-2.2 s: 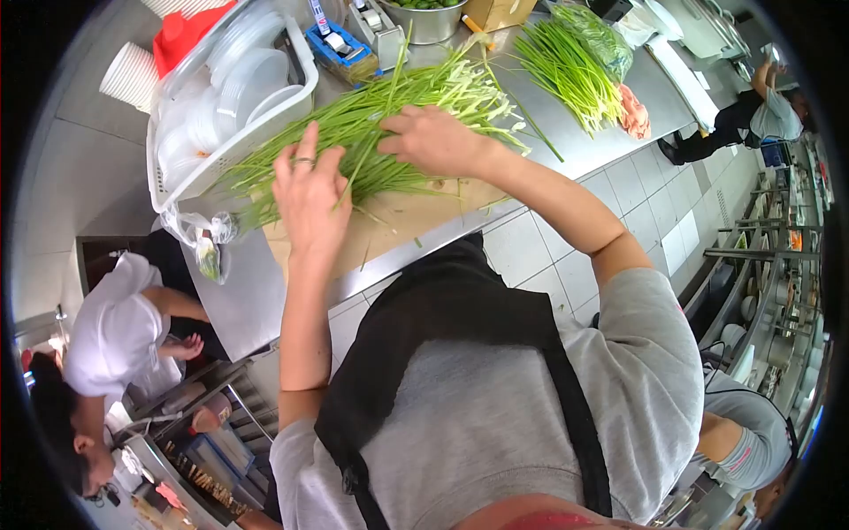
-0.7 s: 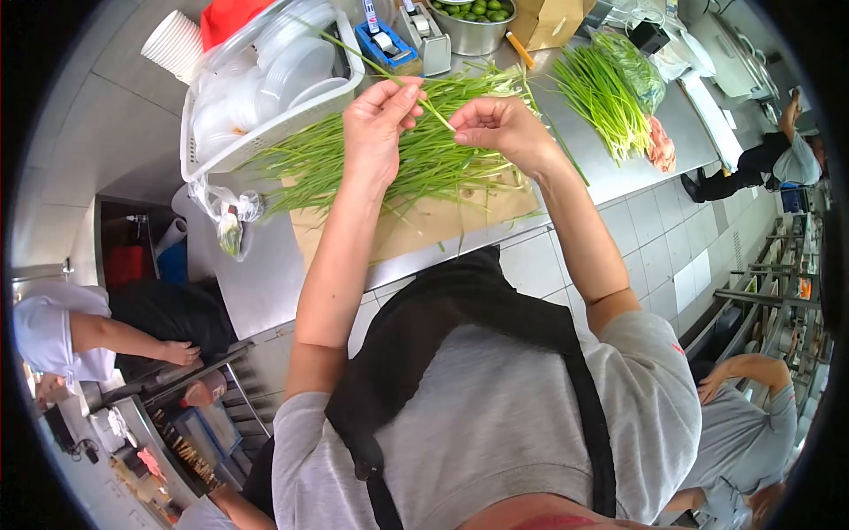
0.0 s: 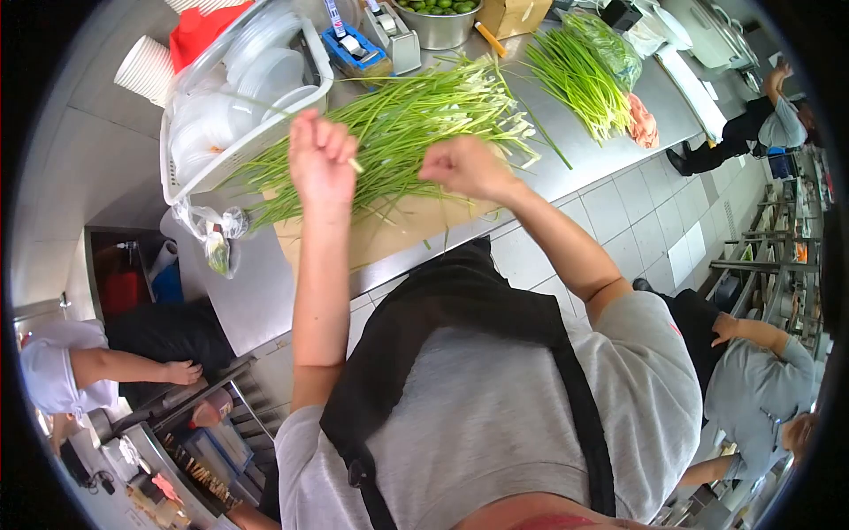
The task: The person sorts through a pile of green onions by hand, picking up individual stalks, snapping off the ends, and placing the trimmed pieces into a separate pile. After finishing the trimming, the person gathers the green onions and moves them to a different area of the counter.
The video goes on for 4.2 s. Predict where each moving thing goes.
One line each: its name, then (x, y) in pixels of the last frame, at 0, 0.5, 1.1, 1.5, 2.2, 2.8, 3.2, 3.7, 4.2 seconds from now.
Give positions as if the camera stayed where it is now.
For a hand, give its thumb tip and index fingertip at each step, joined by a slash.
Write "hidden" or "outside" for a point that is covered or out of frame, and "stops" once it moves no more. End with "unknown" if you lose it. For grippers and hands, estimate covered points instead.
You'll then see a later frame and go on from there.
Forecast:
green onion stalk: (300, 121) (323, 133) (323, 136) (362, 126) (333, 119) (335, 111) (348, 113) (304, 128) hidden
green onion stalk: hidden hidden (569, 16) (384, 99) (346, 110) (363, 91) (359, 112) (301, 126) hidden
left hand: (297, 112)/(313, 109) (336, 128)/(351, 130) (342, 134)/(357, 123) (383, 128)/(399, 125) (360, 116)/(372, 108) (395, 124)/(399, 120) (395, 125)/(401, 128) (325, 114)/(338, 115) (311, 127)/(323, 131)
right hand: (427, 171)/(429, 167) (476, 108)/(467, 110) outside (454, 146)/(456, 151) (469, 128)/(474, 124) (415, 145)/(414, 143) (427, 140)/(427, 139) (438, 135)/(442, 131) (431, 137)/(437, 140)

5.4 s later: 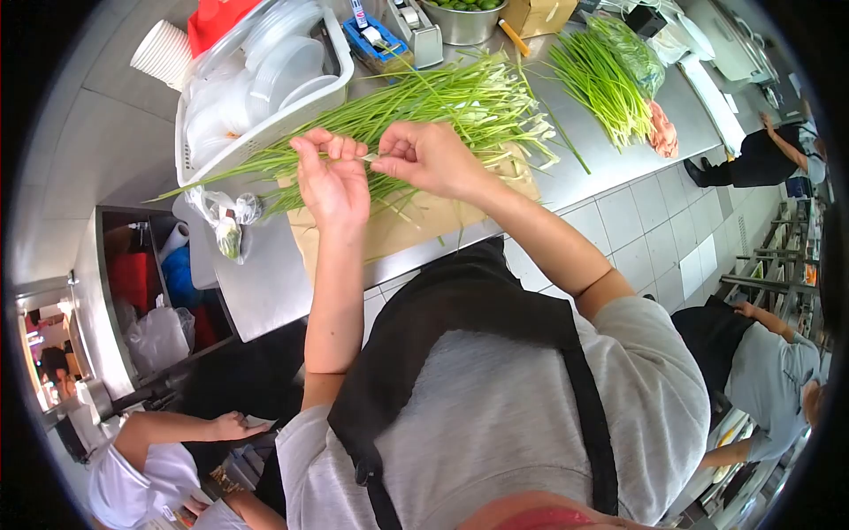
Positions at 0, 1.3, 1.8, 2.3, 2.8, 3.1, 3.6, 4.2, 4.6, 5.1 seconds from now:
small bunch of green onions: (302, 159) (272, 165) (375, 119) (365, 117) (378, 108) (383, 109) (334, 108) (324, 117) (324, 130) (316, 140)
green onion stalk: hidden hidden hidden (508, 46) (419, 91) (420, 90) (362, 93) (351, 101) (343, 111) (331, 117)
left hand: (289, 135)/(324, 134) (241, 151)/(271, 154) (387, 105)/(407, 103) (384, 103)/(403, 99) (416, 89)/(425, 87) (420, 91)/(427, 92) (359, 84)/(367, 84) (349, 95)/(353, 88) (342, 107)/(346, 107) (326, 115)/(330, 109)
right hand: (383, 157)/(391, 153) (439, 148)/(447, 142) (495, 113)/(496, 111) (527, 62)/(529, 54) (447, 123)/(451, 116) (443, 118)/(447, 117) (444, 132)/(436, 126) (400, 101)/(394, 86) (402, 98)/(403, 101) (444, 83)/(438, 67)

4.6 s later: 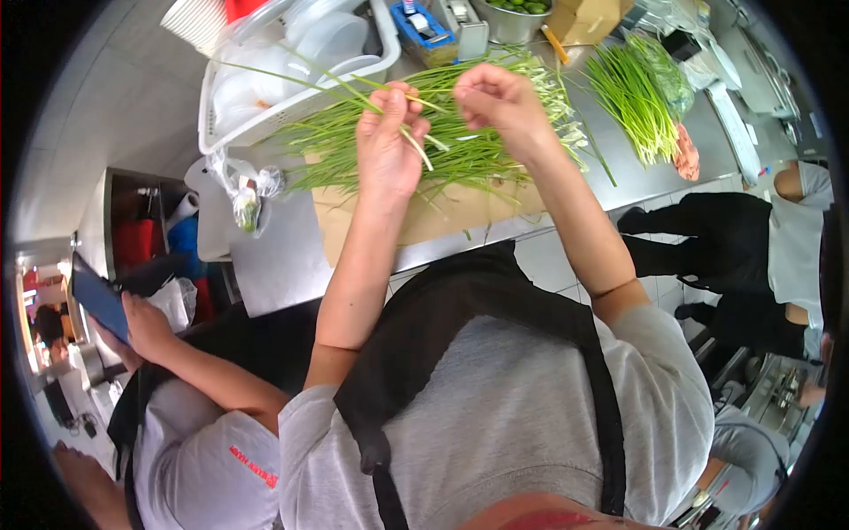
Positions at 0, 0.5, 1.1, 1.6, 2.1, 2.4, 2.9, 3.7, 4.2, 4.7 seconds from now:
small bunch of green onions: (374, 109) (361, 118) (397, 122) (416, 130) (396, 146) (385, 148) (407, 129) (387, 142) (391, 142) (417, 129)
green onion stalk: (395, 93) (380, 97) (412, 111) hidden hidden hidden hidden hidden hidden hidden
green onion stalk: hidden hidden hidden hidden hidden (629, 56) (425, 88) (385, 114) hidden hidden
green onion stalk: hidden hidden hidden hidden hidden hidden hidden hidden (578, 32) (431, 71)
left hand: (396, 88)/(399, 89) (376, 94)/(380, 88) (416, 104)/(424, 103) (413, 115)/(445, 117) (404, 123)/(420, 135) (400, 123)/(421, 122) (457, 112)/(463, 111) (404, 111)/(411, 110) (405, 112)/(424, 120) (458, 107)/(465, 103)
right hand: (458, 88)/(457, 91) (498, 80)/(494, 64) (442, 125)/(440, 128) (447, 142)/(456, 147) (543, 151)/(537, 146) (620, 82)/(626, 81) (469, 140)/(474, 134) (551, 127)/(540, 125) (599, 81)/(598, 74) (484, 137)/(484, 129)

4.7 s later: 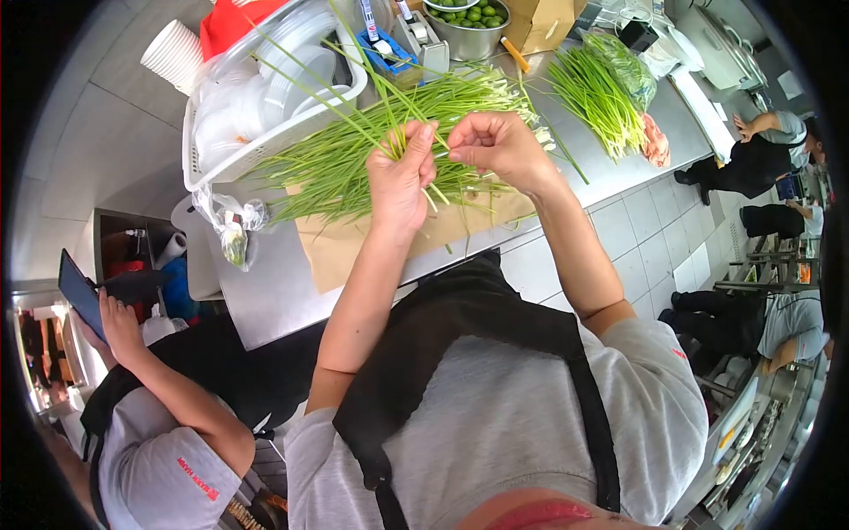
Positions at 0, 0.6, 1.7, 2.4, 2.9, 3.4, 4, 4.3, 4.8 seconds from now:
small bunch of green onions: (387, 148) (350, 143) (405, 142) (348, 142) (414, 133) (389, 136) (390, 134) (347, 140) (355, 142)
green onion stalk: hidden hidden hidden hidden (506, 44) (427, 98) (413, 114) hidden hidden
left hand: (423, 124)/(429, 120) (356, 124)/(364, 120) (451, 129)/(453, 121) (357, 116)/(366, 113) (435, 122)/(450, 119) (412, 116)/(424, 109) (420, 115)/(425, 116) (351, 112)/(365, 109) (361, 116)/(380, 113)
right hand: (450, 149)/(450, 142) (493, 98)/(490, 94) (466, 127)/(474, 127) (488, 160)/(482, 157) (525, 57)/(524, 57) (479, 116)/(480, 117) (459, 133)/(460, 137) (480, 166)/(477, 166) (503, 78)/(488, 75)

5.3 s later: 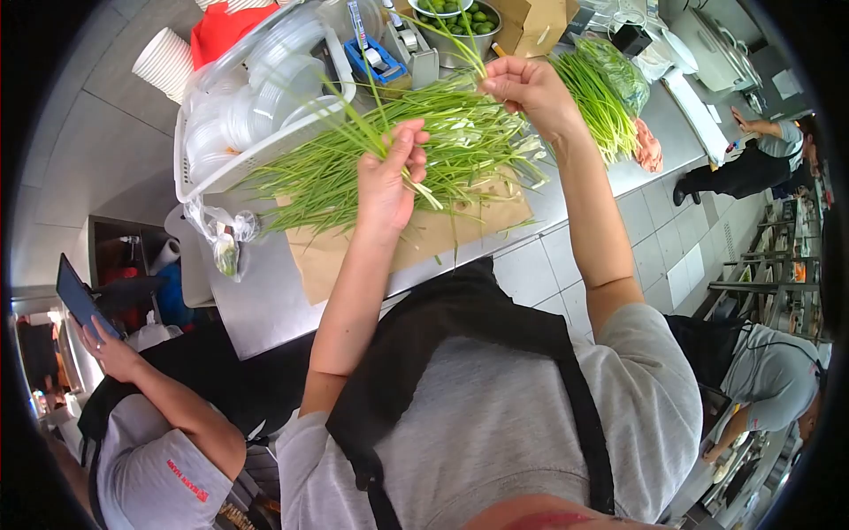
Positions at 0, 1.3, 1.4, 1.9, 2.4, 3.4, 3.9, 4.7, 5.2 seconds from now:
small bunch of green onions: (377, 148) (350, 149) (323, 151) (340, 156) (338, 157) (321, 168) (360, 141) (344, 156) (354, 155)
green onion stalk: hidden hidden hidden hidden hidden (459, 21) (385, 95) (380, 117) (376, 123)
left hand: (406, 126)/(416, 119) (368, 118)/(373, 119) (339, 119)/(348, 116) (347, 125)/(364, 123) (350, 123)/(369, 117) (344, 129)/(360, 120) (398, 110)/(402, 101) (381, 125)/(383, 120) (394, 129)/(393, 123)
right hand: (485, 79)/(481, 74) (437, 115)/(441, 123) (450, 147)/(448, 148) (466, 100)/(456, 99) (457, 103)/(455, 103) (495, 24)/(494, 17) (441, 120)/(444, 117) (416, 134)/(416, 135) (432, 124)/(430, 127)

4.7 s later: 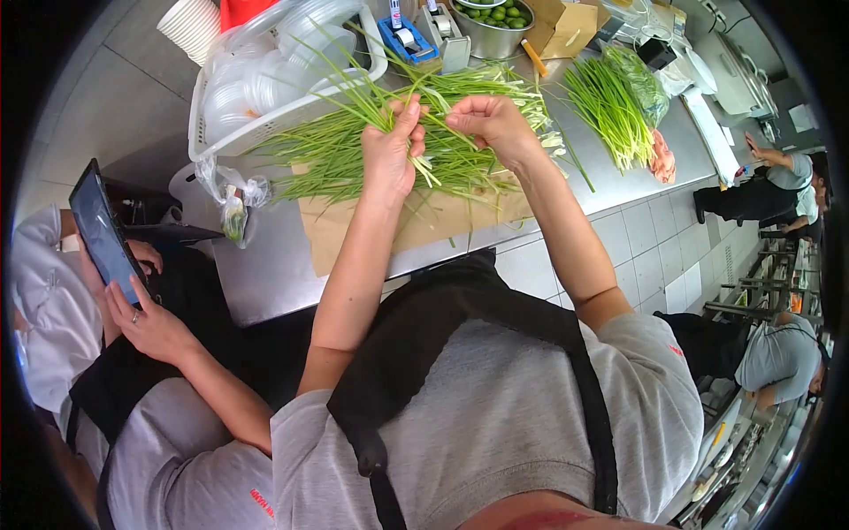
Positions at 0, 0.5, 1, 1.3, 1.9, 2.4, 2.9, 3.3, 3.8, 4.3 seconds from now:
small bunch of green onions: (382, 122) (392, 123) (384, 121) (385, 125) (374, 125) (421, 112) (481, 111) (536, 130) (615, 111) (609, 114)
green onion stalk: (414, 93) (410, 98) (411, 107) (412, 110) hidden hidden hidden hidden hidden hidden
left hand: (415, 100)/(417, 96) (427, 106)/(426, 100) (420, 103)/(421, 100) (416, 102)/(421, 102) (383, 99)/(400, 94) (453, 127)/(443, 114) (467, 114)/(477, 92) (422, 99)/(416, 101) (402, 93)/(407, 90) (426, 154)/(442, 122)
right hand: (448, 114)/(448, 115) (464, 106)/(461, 109) (450, 128)/(450, 126) (452, 128)/(452, 132) (465, 117)/(462, 105) (406, 126)/(416, 103) (464, 123)/(467, 111) (542, 131)/(533, 134) (603, 112)/(631, 97) (519, 94)/(512, 87)

